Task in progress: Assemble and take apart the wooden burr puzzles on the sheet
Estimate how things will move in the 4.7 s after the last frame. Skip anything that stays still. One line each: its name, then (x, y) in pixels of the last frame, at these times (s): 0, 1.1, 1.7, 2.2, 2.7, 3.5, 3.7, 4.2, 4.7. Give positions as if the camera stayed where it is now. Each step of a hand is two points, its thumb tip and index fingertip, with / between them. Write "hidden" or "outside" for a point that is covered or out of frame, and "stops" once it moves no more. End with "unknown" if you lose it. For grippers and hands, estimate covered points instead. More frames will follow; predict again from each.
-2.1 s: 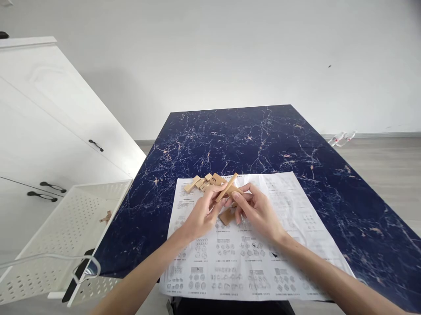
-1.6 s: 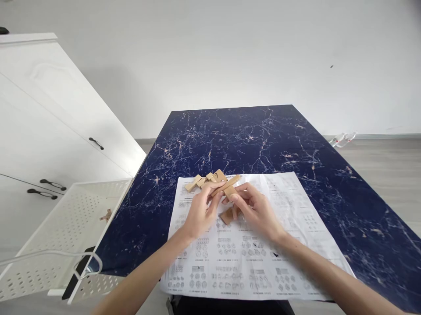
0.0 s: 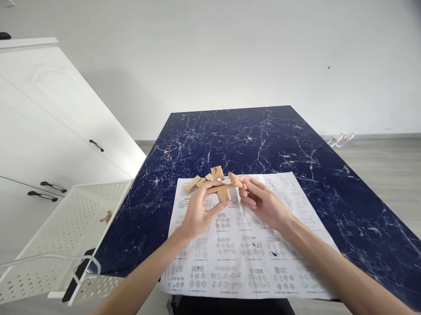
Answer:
flat wooden piece with oval slot: (222, 187) (226, 190) (223, 196) (221, 201) (216, 202) (291, 174) stops
flat notched wooden piece: (221, 185) (224, 186) (222, 193) (223, 195) (221, 201) (289, 174) stops
flat wooden piece with C-shaped notch: (237, 183) (228, 192) (230, 196) (228, 200) (224, 202) (286, 173) stops
pale notched wooden block: (193, 184) (193, 184) (193, 184) (193, 184) (193, 184) (193, 184) (197, 185) (206, 188) (214, 191)
pale notched wooden block: (209, 178) (209, 178) (209, 178) (209, 178) (209, 178) (209, 178) (209, 178) (212, 179) (228, 188)
pale notched wooden block: (201, 182) (201, 182) (201, 182) (201, 182) (201, 182) (205, 185) (206, 185) (207, 186) (220, 195)
left hand: (231, 203)/(223, 185) (216, 187)/(229, 186) (219, 194)/(221, 172) (228, 207)/(227, 174) (232, 215)/(227, 186) (220, 188)/(222, 184) (213, 184)/(214, 185) (214, 191)/(207, 178) (222, 209)/(217, 181)
right hand: (245, 179)/(238, 184) (233, 193)/(229, 194) (231, 198)/(229, 199) (229, 200)/(227, 201) (228, 201)/(227, 203) (270, 168)/(270, 173) (248, 176)/(251, 188) (236, 186)/(239, 195) (234, 195)/(232, 188)

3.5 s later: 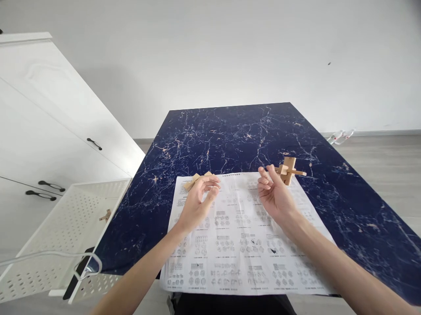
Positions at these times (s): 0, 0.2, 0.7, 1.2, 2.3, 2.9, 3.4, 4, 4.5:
pale notched wooden block: (191, 182) (196, 183) (205, 186) (213, 189) (201, 173) (201, 176) stops
pale notched wooden block: (208, 175) (208, 175) (211, 177) (227, 186) (226, 181) (228, 180) (229, 180) (222, 189) (222, 190)
pale notched wooden block: (204, 183) (204, 183) (206, 184) (219, 193) (217, 186) (217, 187) (216, 190) (218, 193) (222, 195)
left hand: (218, 186)/(221, 182) (211, 182)/(212, 182) (212, 189)/(206, 176) (221, 207)/(216, 179) (202, 173)/(210, 174) (216, 189)/(215, 186) (213, 179)/(213, 190) (228, 197)/(225, 182) (229, 197)/(228, 183)
right hand: (268, 165)/(269, 171) (247, 174)/(250, 185) (235, 184)/(238, 193) (233, 192)/(230, 186) (232, 186)/(231, 186) (234, 184)/(234, 185) (237, 184)/(236, 184) (228, 193)/(228, 190) (229, 192)/(231, 194)

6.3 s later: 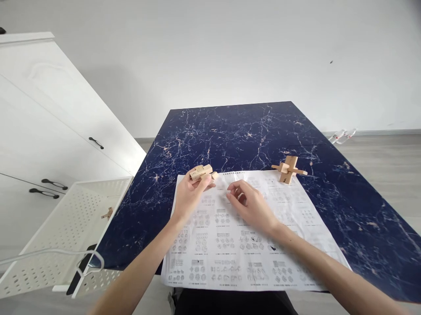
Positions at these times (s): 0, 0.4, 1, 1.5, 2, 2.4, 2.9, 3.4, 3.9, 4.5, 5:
pale notched wooden block: (209, 178) (216, 188) (227, 186) (229, 189) (231, 182) (228, 187) (227, 192) (225, 196) (224, 194) (248, 169) (273, 169)
pale notched wooden block: (201, 172) (206, 177) (207, 175) (209, 175) (211, 177) (215, 181) (219, 189) (219, 193) (219, 194) (247, 167) (270, 168)
pale notched wooden block: (200, 171) (208, 179) (207, 174) (209, 176) (212, 178) (217, 185) (222, 193) (223, 197) (222, 195) (246, 170) (274, 170)
left hand: (210, 174)/(206, 168) (215, 177)/(216, 177) (216, 181)/(210, 169) (218, 184)/(211, 168) (221, 186)/(213, 170) (230, 195)/(220, 174) (233, 206)/(227, 181) (235, 213)/(231, 186) (233, 209)/(230, 185) (220, 184)/(216, 170) (223, 186)/(223, 185)
right hand: (229, 193)/(230, 195) (226, 196)/(227, 188) (232, 189)/(228, 185) (236, 180)/(238, 194) (238, 183)/(229, 184) (234, 188)/(230, 184) (233, 194)/(225, 189) (232, 199)/(223, 196) (233, 191)/(234, 198) (246, 172)/(243, 177) (226, 191)/(229, 201)

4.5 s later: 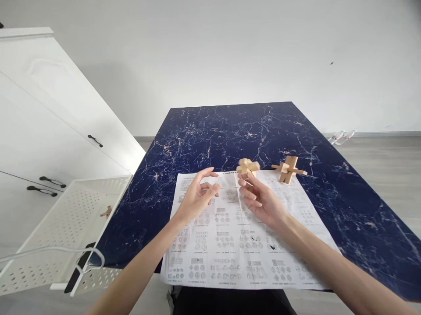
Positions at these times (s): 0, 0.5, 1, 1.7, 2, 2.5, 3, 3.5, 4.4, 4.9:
flat wooden piece with oval slot: (289, 170) (289, 170) (289, 170) (289, 170) (289, 170) (289, 170) (289, 170) (291, 169) (293, 160) (232, 198)
flat notched wooden piece: (288, 170) (288, 170) (288, 170) (288, 170) (288, 170) (288, 170) (288, 170) (290, 163) (290, 158) (228, 196)
flat wooden piece with C-shaped notch: (284, 168) (284, 168) (284, 168) (284, 168) (284, 168) (284, 168) (284, 168) (286, 166) (294, 154) (235, 192)
pale notched wooden block: (248, 168) (275, 168) stops
pale notched wooden block: (247, 166) (275, 167) stops
pale notched wooden block: (247, 169) (276, 168) stops
left hand: (219, 183)/(216, 169) (222, 185)/(222, 184) (224, 187)/(225, 189) (223, 187)/(224, 189) (224, 187)/(224, 189) (224, 186)/(224, 189) (224, 187)/(224, 189) (223, 187)/(223, 189) (223, 187)/(223, 189) (230, 206)/(236, 193)
right hand: (246, 172)/(243, 177) (226, 190)/(229, 200) (220, 208)/(220, 215) (220, 208)/(220, 216) (219, 208)/(220, 217) (220, 208)/(221, 217) (220, 207)/(221, 216) (300, 156)/(292, 173) (283, 161)/(277, 181) (231, 207)/(250, 232)

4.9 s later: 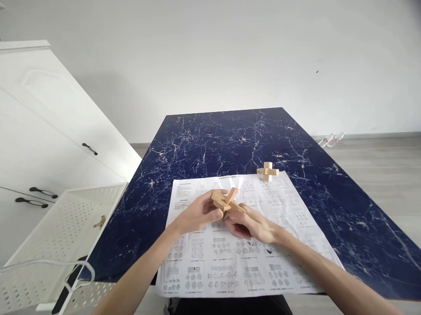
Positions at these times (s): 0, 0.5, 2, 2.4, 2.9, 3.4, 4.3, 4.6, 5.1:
flat wooden piece with oval slot: (228, 204) (220, 194) (215, 199) (215, 201) (214, 203) (216, 204) (211, 197) (212, 200) (215, 204)
flat notched wooden piece: (224, 202) (220, 199) (216, 203) (216, 205) (214, 202) (215, 205) (210, 197) (212, 197) (212, 193)
flat wooden piece with C-shaped notch: (230, 198) (217, 189) (215, 194) (215, 194) (215, 194) (217, 193) (228, 199) (224, 197) (224, 197)
left hand: (225, 212)/(232, 198) (226, 215)/(222, 181) (225, 219)/(220, 185) (223, 221)/(219, 186) (221, 219)/(218, 185) (223, 220)/(219, 184) (221, 209)/(210, 175) (222, 214)/(211, 176) (223, 212)/(212, 174)
right hand: (227, 213)/(246, 238) (228, 196)/(234, 205) (226, 199)/(224, 200) (226, 200)/(225, 204) (226, 202)/(223, 206) (222, 207)/(224, 195) (224, 208)/(226, 181) (227, 203)/(223, 195) (228, 202)/(223, 205)

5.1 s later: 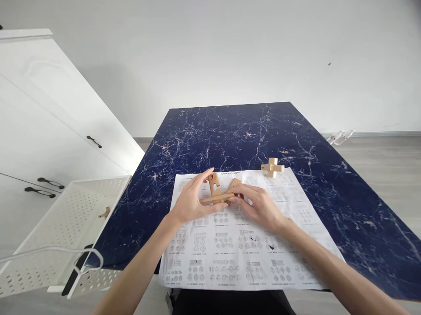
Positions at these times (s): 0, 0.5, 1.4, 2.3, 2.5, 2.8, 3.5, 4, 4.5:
flat wooden piece with oval slot: (218, 198) (216, 199) (216, 205) (239, 188) (243, 194) (240, 195) (221, 196) (191, 177) (180, 172)
flat notched wooden piece: (215, 187) (213, 191) (211, 192) (210, 196) (211, 197) (211, 195) hidden hidden (169, 183)
flat wooden piece with C-shaped notch: (234, 186) (234, 186) (234, 186) (234, 186) (234, 186) (234, 186) (214, 195) (191, 185) (174, 177)
pale notched wooden block: (273, 167) (273, 167) (273, 167) (273, 167) (273, 167) (273, 167) (273, 167) (267, 169) (251, 169)
pale notched wooden block: (272, 167) (272, 167) (272, 167) (272, 167) (272, 167) (272, 167) (272, 167) (265, 168) (249, 169)
pale notched wooden block: (273, 168) (273, 168) (273, 168) (273, 168) (273, 168) (273, 168) (273, 168) (269, 170) (251, 170)
left hand: (225, 206)/(215, 168) (215, 180)/(219, 180) (216, 181)/(219, 181) (213, 183)/(217, 181) (210, 186)/(215, 181) (221, 192)/(221, 182) (232, 206)/(228, 186) (199, 179)/(192, 169) (211, 183)/(211, 175)
right hand: (231, 196)/(226, 199) (229, 196)/(228, 202) (230, 203)/(226, 206) (251, 174)/(243, 179) (249, 178)/(245, 185) (242, 179)/(242, 178) (234, 184)/(230, 182) (253, 168)/(263, 160) (239, 179)/(242, 179)

